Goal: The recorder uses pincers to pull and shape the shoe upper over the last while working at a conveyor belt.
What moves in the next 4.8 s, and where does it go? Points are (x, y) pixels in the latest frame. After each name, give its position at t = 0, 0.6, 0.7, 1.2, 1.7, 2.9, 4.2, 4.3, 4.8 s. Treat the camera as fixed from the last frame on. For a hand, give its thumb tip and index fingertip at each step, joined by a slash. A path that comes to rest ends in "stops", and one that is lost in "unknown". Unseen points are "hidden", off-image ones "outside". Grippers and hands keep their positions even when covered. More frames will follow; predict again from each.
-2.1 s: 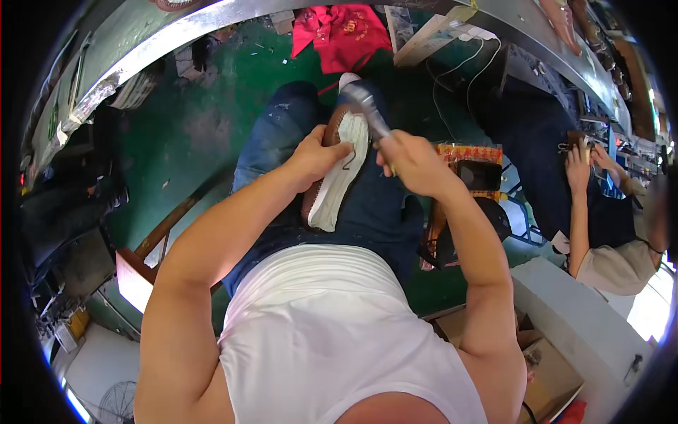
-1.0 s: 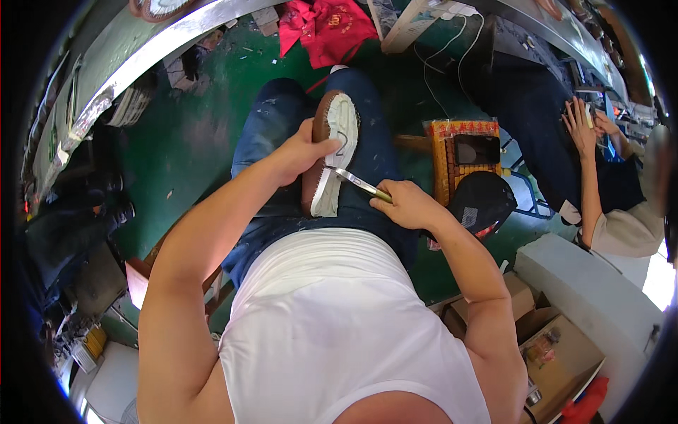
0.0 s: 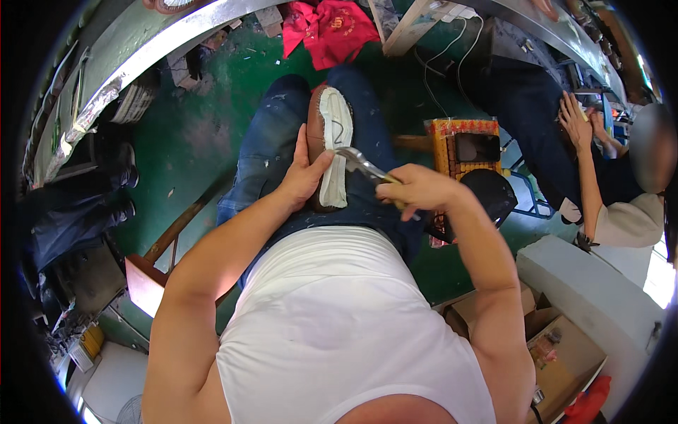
metal lasting pincers: (373, 172) (349, 147) (340, 140) (375, 163) (367, 157) (361, 159) (328, 132) (330, 134) (321, 95)
brown leather shoe on last: (329, 146) (327, 150) (327, 145) (311, 68) outside hidden hidden hidden hidden
brown leather shoe on last: hidden hidden hidden outside outside (301, 147) (305, 147) stops
left hand: (330, 151)/(306, 125) (333, 187)/(298, 143) (330, 184)/(295, 136) (269, 95)/(281, 60) outside (288, 110)/(288, 80) (289, 112)/(290, 88) (288, 111)/(287, 87) (292, 114)/(290, 82)
right hand: (378, 190)/(386, 200) (357, 161)/(370, 165) (352, 168)/(364, 173) (384, 165)/(374, 181) (375, 155)/(363, 174) (367, 192)/(360, 179) (342, 149)/(348, 141) (346, 157)/(353, 151) (329, 123)/(338, 121)

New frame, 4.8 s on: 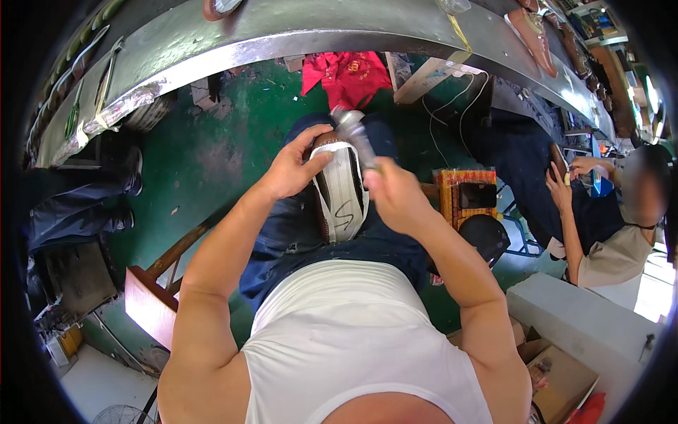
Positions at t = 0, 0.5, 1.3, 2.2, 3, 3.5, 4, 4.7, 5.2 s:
metal lasting pincers: (362, 146) (372, 180) (374, 210) (382, 192) (377, 169) (414, 194) (395, 199) (379, 186) (368, 200)
brown leather shoe on last: (338, 188) (340, 185) (360, 191) (365, 182) (356, 183) (365, 161) (354, 182) (360, 187) (354, 186)
left hand: (328, 158)/(328, 128) (333, 200)/(320, 158) (348, 215)/(338, 180) (350, 193)/(350, 167) (348, 205)/(328, 173) (345, 176)/(342, 115) (354, 189)/(348, 163) (336, 157)/(350, 159) (350, 163)/(355, 159)
right hand: (369, 172)/(372, 170) (368, 205)/(376, 196) (400, 226)/(395, 208) (397, 211)/(401, 203) (388, 194)/(394, 198) (417, 201)/(404, 208) (400, 223)/(400, 217) (394, 207)/(405, 203) (365, 220)/(368, 223)

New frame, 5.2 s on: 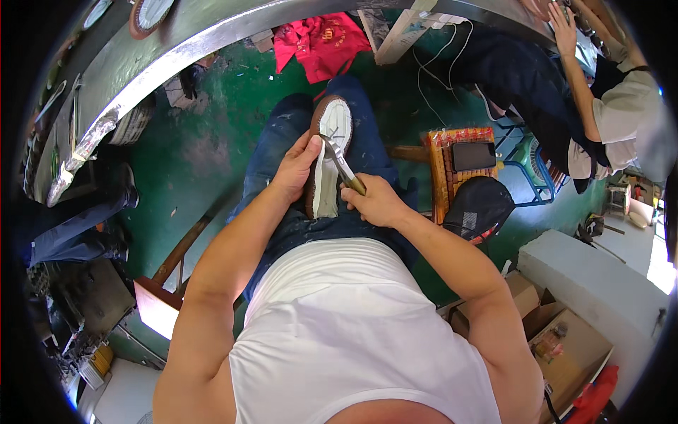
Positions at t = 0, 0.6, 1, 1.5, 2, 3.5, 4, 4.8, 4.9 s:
metal lasting pincers: (345, 170) (380, 142) (347, 115) (346, 123) (362, 172) (366, 168) (385, 160) (376, 127) (372, 118)
brown leather shoe on last: (328, 157) (334, 157) (334, 155) (332, 156) (329, 156) (334, 152) (315, 135) outside outside
left hand: (316, 134)/(326, 128) (339, 130)/(338, 122) (339, 130)/(337, 123) (340, 137)/(336, 130) (336, 139)/(336, 132) (330, 185)/(307, 149) (298, 165)/(304, 134) outside unknown
right hand: (344, 192)/(350, 194) (400, 164)/(390, 163) (361, 123)/(377, 135) (358, 132)/(372, 149) (382, 193)/(378, 178) (385, 187)/(392, 192) (388, 165)/(379, 179) (383, 129)/(370, 144) (381, 117)/(367, 134)

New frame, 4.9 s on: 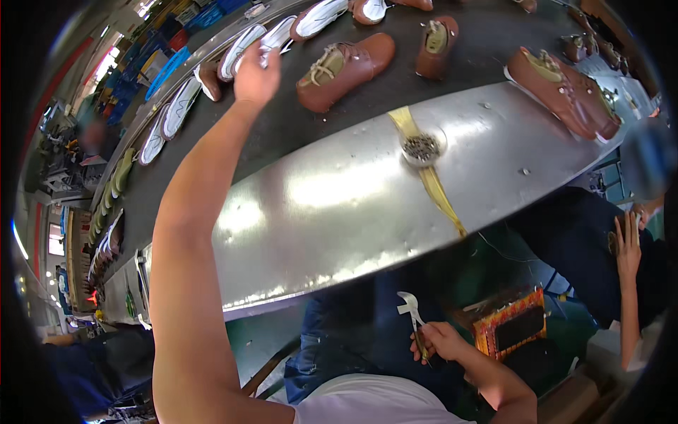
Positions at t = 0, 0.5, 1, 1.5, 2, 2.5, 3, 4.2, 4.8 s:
metal lasting pincers: (416, 324) (423, 333) (419, 325) (409, 335) (417, 347) (417, 347) (417, 363) (357, 357) (378, 403)
brown leather shoe on last: (189, 210) (189, 210) (189, 210) (189, 210) (189, 210) (282, 332) (362, 356) (342, 374) (337, 386)
brown leather shoe on last: (275, 40) (269, 46) (269, 50) (145, 148) (145, 258) (153, 278) stops
brown leather shoe on last: (239, 51) (243, 44) (237, 51) (124, 159) (139, 279) stops
left hand: (280, 50)/(261, 43) (249, 60)/(228, 67) (254, 53)/(236, 67) (120, 170)/(133, 180) (164, 234)/(154, 226) (290, 364)/(267, 321) (366, 321)/(367, 309) (321, 354)/(315, 338) (318, 377)/(313, 352)
right hand: (424, 325)/(412, 339) (424, 307)/(413, 321) (424, 313)/(412, 329) (415, 332)/(405, 347) (423, 348)/(413, 358) (424, 346)/(413, 355) (412, 377)/(410, 368) (361, 369)/(362, 359) (394, 410)/(384, 401)

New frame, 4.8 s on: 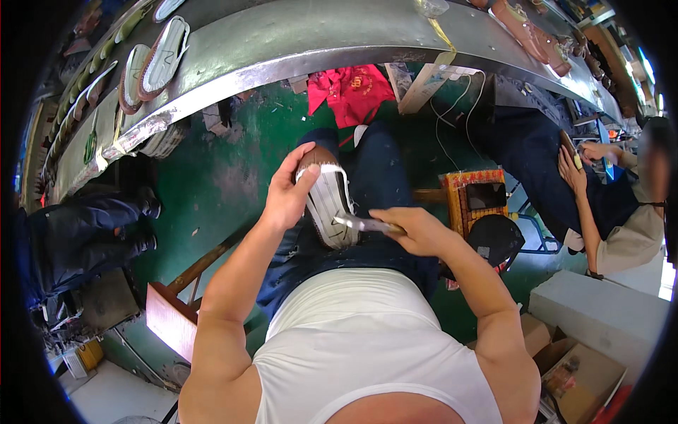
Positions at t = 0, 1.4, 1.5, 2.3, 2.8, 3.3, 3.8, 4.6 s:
metal lasting pincers: (371, 225) (399, 162) (399, 163) (376, 209) (383, 186) (390, 155) (413, 185) (390, 206)
brown leather shoe on last: (327, 198) (366, 196) (366, 196) (365, 196) (364, 188) (362, 188) (363, 182) (360, 199)
left hand: (316, 168)/(312, 146) (359, 191)/(367, 183) (355, 206)/(367, 182) (342, 187)/(359, 184) (339, 182)/(341, 177) (363, 199)/(363, 170) (348, 221)/(336, 175) (348, 192)/(343, 193)
right hand: (388, 234)/(378, 221) (387, 193)/(392, 181) (386, 189)/(391, 177) (398, 227)/(401, 217) (396, 200)/(400, 189) (395, 183)/(401, 187) (414, 191)/(410, 202) (403, 230)/(403, 224)

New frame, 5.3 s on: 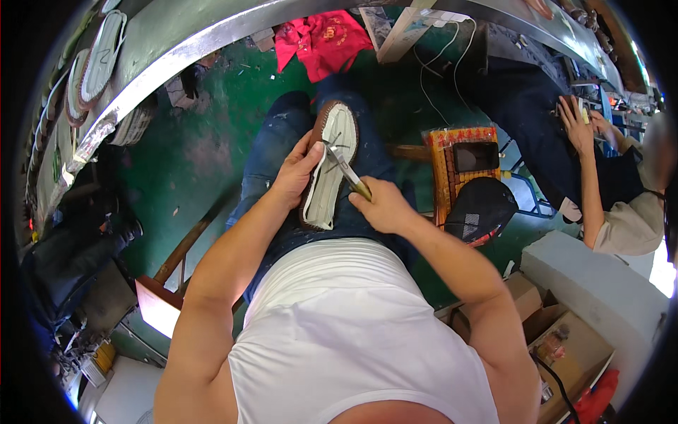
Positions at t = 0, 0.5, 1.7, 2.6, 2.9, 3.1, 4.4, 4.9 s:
metal lasting pincers: (349, 173) (374, 133) (374, 155) (369, 160) (374, 156) (371, 157) (319, 146) (326, 160)
brown leather shoe on last: (328, 166) (334, 170) (339, 163) outside outside outside hidden hidden
brown leather shoe on last: (102, 57) (102, 57) (102, 57) (102, 57) (102, 57) (104, 64) (302, 174) (299, 176)
left hand: (319, 142)/(323, 130) (343, 152)/(331, 138) (331, 188)/(308, 152) outside unknown
right hand: (351, 197)/(359, 194) (379, 157)/(380, 166) (383, 183)/(381, 182) (378, 168)/(370, 181) (383, 159)/(373, 174) (381, 163)/(371, 177) (326, 171)/(335, 173) (342, 179)/(348, 170)

